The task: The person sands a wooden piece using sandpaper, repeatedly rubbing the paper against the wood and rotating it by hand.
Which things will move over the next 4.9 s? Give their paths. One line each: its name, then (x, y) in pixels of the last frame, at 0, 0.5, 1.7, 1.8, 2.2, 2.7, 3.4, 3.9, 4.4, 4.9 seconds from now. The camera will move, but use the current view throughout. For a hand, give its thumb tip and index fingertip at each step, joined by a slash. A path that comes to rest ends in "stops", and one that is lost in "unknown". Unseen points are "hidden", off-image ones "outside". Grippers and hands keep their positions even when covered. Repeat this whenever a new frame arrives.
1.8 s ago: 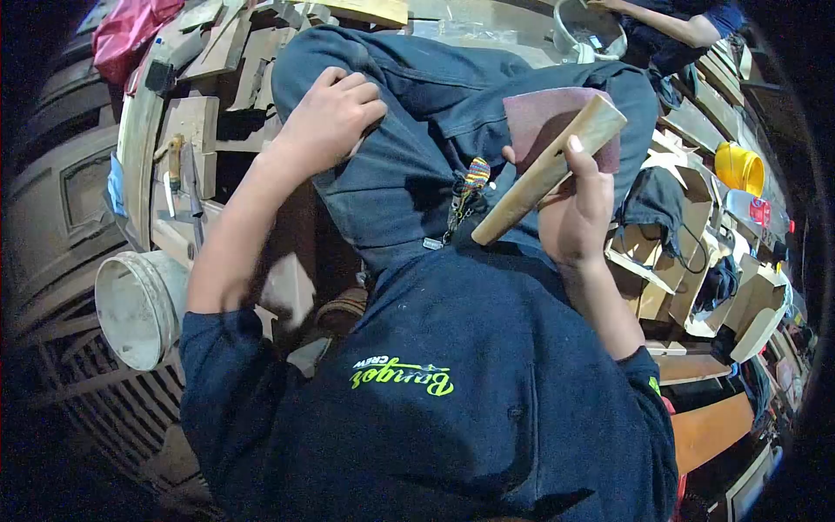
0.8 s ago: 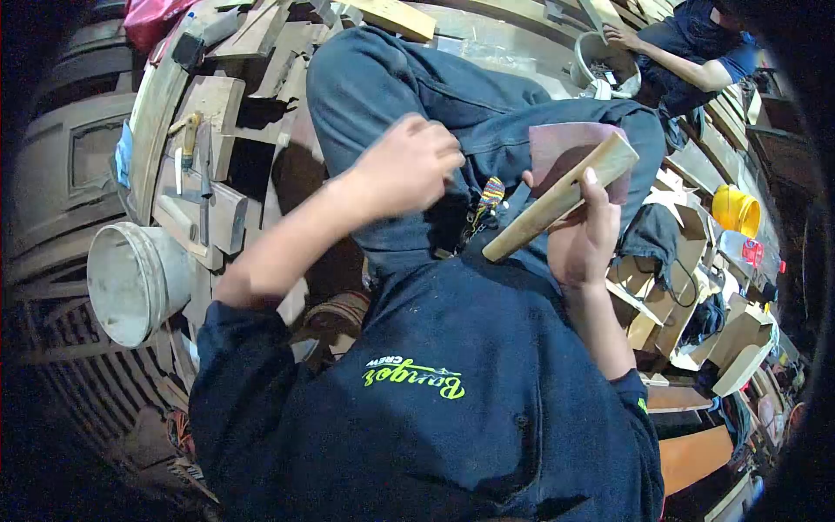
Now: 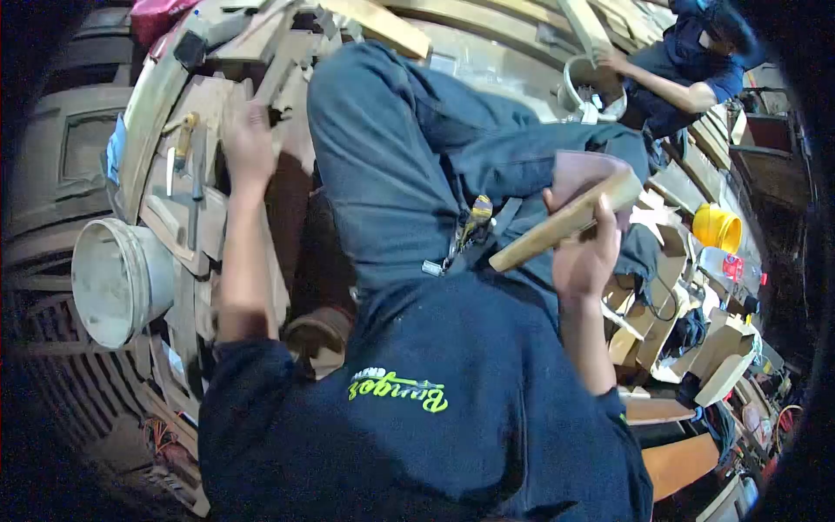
light wooden stick: (568, 222) (595, 245) (589, 259) (586, 252) (601, 217) (567, 220) (571, 215) (565, 209) (556, 187) (563, 219)
reddish sandpaper sheet: (590, 183) (619, 214) (610, 227) (604, 219) (618, 179) (592, 186) (594, 191) (585, 189) (580, 192) (587, 181)
left hand: (263, 106)/(256, 86) (304, 140)/(327, 122) (403, 201)/(381, 162) (421, 236)/(392, 186) (547, 277)/(550, 195) (520, 256)/(530, 191) (527, 253)/(554, 207) (532, 250)/(551, 200) (527, 233)/(540, 178) (524, 253)/(546, 209)
right hand: (605, 198)/(602, 172) (637, 229)/(633, 205) (624, 241)/(626, 216) (623, 232)/(616, 206) (619, 202)/(614, 185) (643, 226)/(620, 183) (631, 238)/(605, 190) (618, 225)/(591, 189) (598, 226)/(569, 188) (615, 219)/(589, 185)

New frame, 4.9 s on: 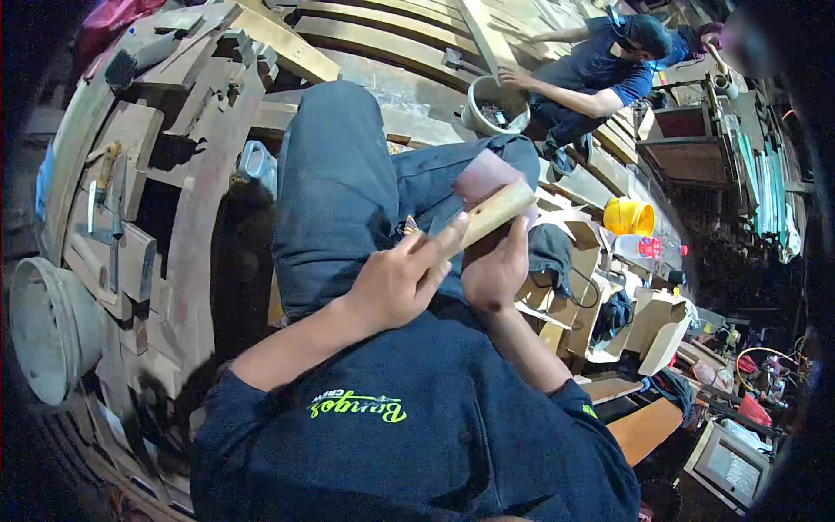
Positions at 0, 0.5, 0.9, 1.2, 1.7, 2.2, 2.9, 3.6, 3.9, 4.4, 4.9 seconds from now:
light wooden stick: (474, 224) (470, 201) (472, 205) (460, 192) (473, 224) (451, 180) (469, 185) (479, 196) (479, 208) (475, 205) (489, 241)
reddish sandpaper sheet: (493, 187) (482, 198) (484, 186) (486, 207) (473, 191) (494, 197) (479, 225) (476, 223) (484, 219) (478, 227) (515, 211)
left hand: (440, 262)/(456, 217) (443, 242)/(455, 188) (443, 252)/(460, 202) (435, 236)/(444, 181) (438, 253)/(453, 205) (429, 233)/(433, 179) (442, 235)/(452, 182) (449, 251)/(464, 200) (453, 261)/(471, 211) (449, 244)/(464, 192) (452, 272)/(470, 228)
right hand: (524, 217)/(496, 191) (519, 222)/(489, 189) (526, 216)/(496, 186) (529, 217)/(491, 188) (536, 214)/(498, 180) (525, 220)/(494, 185) (522, 224)/(476, 179) (541, 227)/(492, 170) (556, 222)/(507, 169) (532, 230)/(491, 178) (565, 222)/(526, 173)

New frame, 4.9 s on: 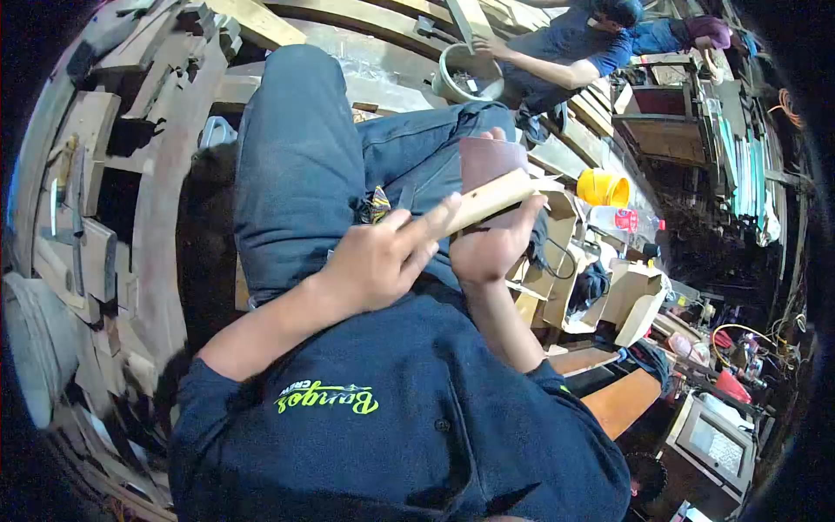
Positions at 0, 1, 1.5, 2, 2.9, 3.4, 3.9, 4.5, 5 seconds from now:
light wooden stick: (465, 211) (452, 168) (448, 200) (441, 162) (444, 161) (445, 180) (452, 195) (453, 197) (449, 164)
reddish sandpaper sheet: (493, 180) (463, 196) (466, 174) (442, 194) (445, 190) (453, 186) (465, 177) (461, 178) (437, 190)
left hand: (425, 246)/(444, 198) (420, 215)/(433, 158) (411, 245)/(427, 196) (415, 220)/(426, 159) (411, 211)/(420, 153) (418, 218)/(430, 161) (423, 232)/(442, 181) (414, 237)/(429, 189) (417, 214)/(427, 154)
right hand: (549, 193)/(505, 139) (527, 198)/(468, 141) (529, 179)/(472, 131) (510, 190)/(449, 145) (514, 189)/(451, 135) (513, 187)/(458, 145) (534, 185)/(477, 133) (528, 181)/(470, 133) (501, 188)/(441, 146)

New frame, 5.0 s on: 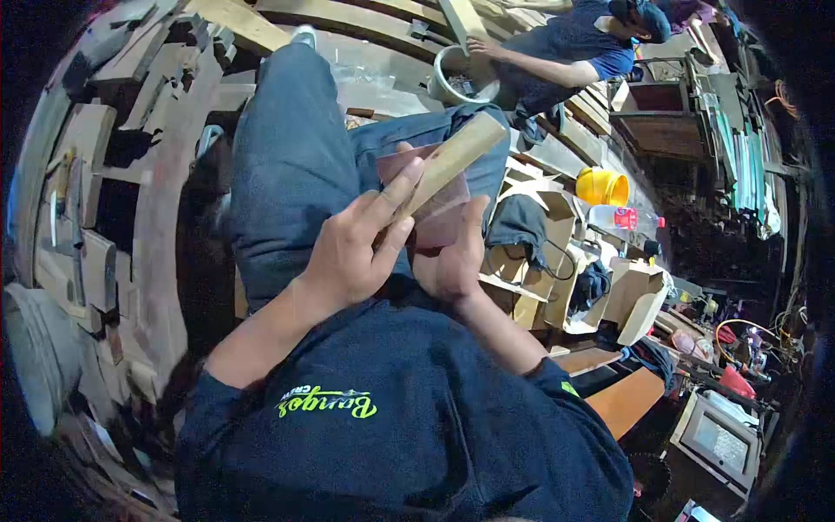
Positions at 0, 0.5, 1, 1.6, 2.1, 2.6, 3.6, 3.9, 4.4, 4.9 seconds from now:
light wooden stick: (440, 170) (442, 196) (435, 192) (435, 199) (426, 166) (427, 178) (419, 169) (382, 140) (402, 171) (419, 204)
reddish sandpaper sheet: (429, 196) (451, 183) (449, 171) (457, 173) (434, 188) (439, 182) (432, 186) (442, 183) (450, 177) (473, 164)
left hand: (408, 222)/(417, 160) (413, 236)/(425, 182) (413, 228)/(430, 174) (410, 235)/(426, 183) (400, 215)/(410, 159) (399, 220)/(409, 167) (397, 215)/(402, 161) (372, 180)/(358, 131) (397, 207)/(399, 204) (405, 232)/(391, 220)
right hand: (493, 192)/(432, 151) (519, 184)/(459, 141) (513, 166)/(454, 124) (518, 168)/(462, 127) (512, 182)/(447, 140) (504, 176)/(444, 134) (491, 181)/(441, 148) (499, 177)/(445, 152) (501, 174)/(447, 148) (524, 169)/(478, 128)

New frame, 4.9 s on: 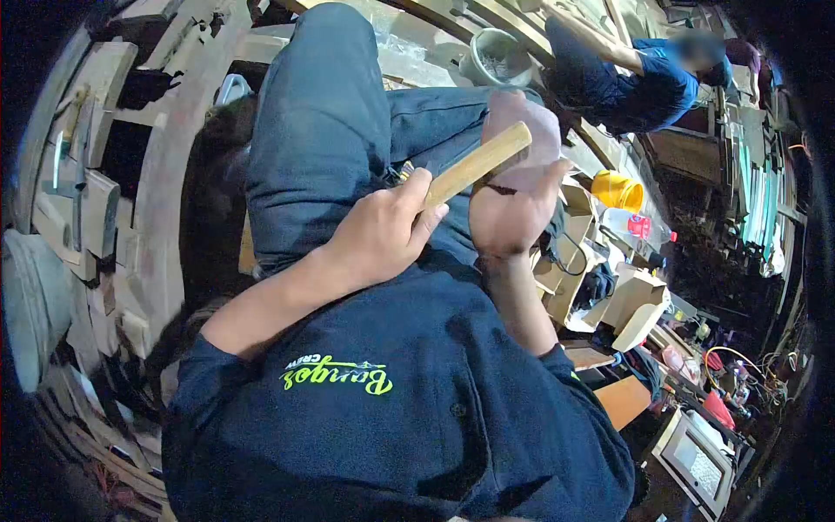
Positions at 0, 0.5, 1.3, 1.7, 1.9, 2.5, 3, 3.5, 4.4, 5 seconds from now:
light wooden stick: (463, 174) (466, 148) (451, 136) (460, 171) (453, 142) (455, 159) (461, 166) (462, 165) (471, 176) (463, 147)
reddish sandpaper sheet: (522, 144) (498, 152) (470, 160) (503, 147) (474, 150) (481, 151) (492, 153) (494, 152) (496, 149) (508, 146)
left hand: (444, 199)/(430, 186) (441, 186)/(420, 176) (432, 178)/(414, 168) (440, 197)/(418, 188) (434, 178)/(412, 171) (438, 187)/(416, 179) (439, 193)/(423, 178) (441, 191)/(423, 178) (442, 199)/(425, 172) (440, 179)/(431, 164)
right hand: (572, 158)/(531, 109) (552, 164)/(507, 114) (536, 165)/(491, 114) (567, 161)/(519, 103) (535, 153)/(483, 104) (547, 156)/(494, 105) (550, 159)/(507, 112) (552, 156)/(507, 110) (549, 164)/(506, 120) (559, 160)/(509, 117)

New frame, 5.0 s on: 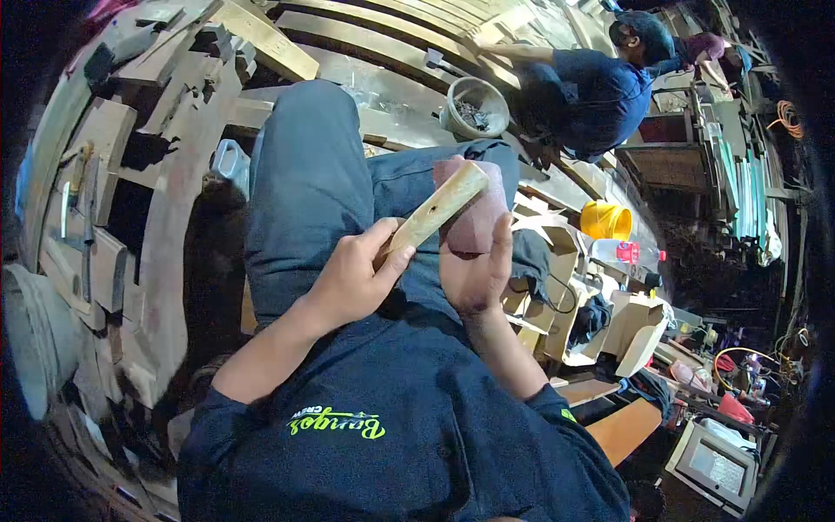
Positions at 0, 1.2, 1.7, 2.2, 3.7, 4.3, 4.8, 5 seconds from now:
light wooden stick: (431, 214) (433, 226) (415, 197) (330, 166) (378, 116) (375, 171) (339, 160) (341, 160)
reddish sandpaper sheet: (472, 207) (465, 206) (443, 215) (478, 203) (436, 161) (434, 212) (405, 209) (396, 210)
left hand: (411, 246)/(404, 232) (412, 267)/(434, 220) (398, 241)/(410, 193) (311, 188)/(324, 149) (384, 113)/(391, 120) (392, 203)/(397, 181) (368, 179)/(363, 164) (370, 179)/(365, 164)
right hand: (520, 214)/(472, 178) (515, 206)/(470, 167) (484, 213)/(439, 185) (519, 203)/(484, 176) (450, 156)/(440, 151) (461, 207)/(441, 197) (459, 204)/(432, 189) (496, 174)/(494, 165)

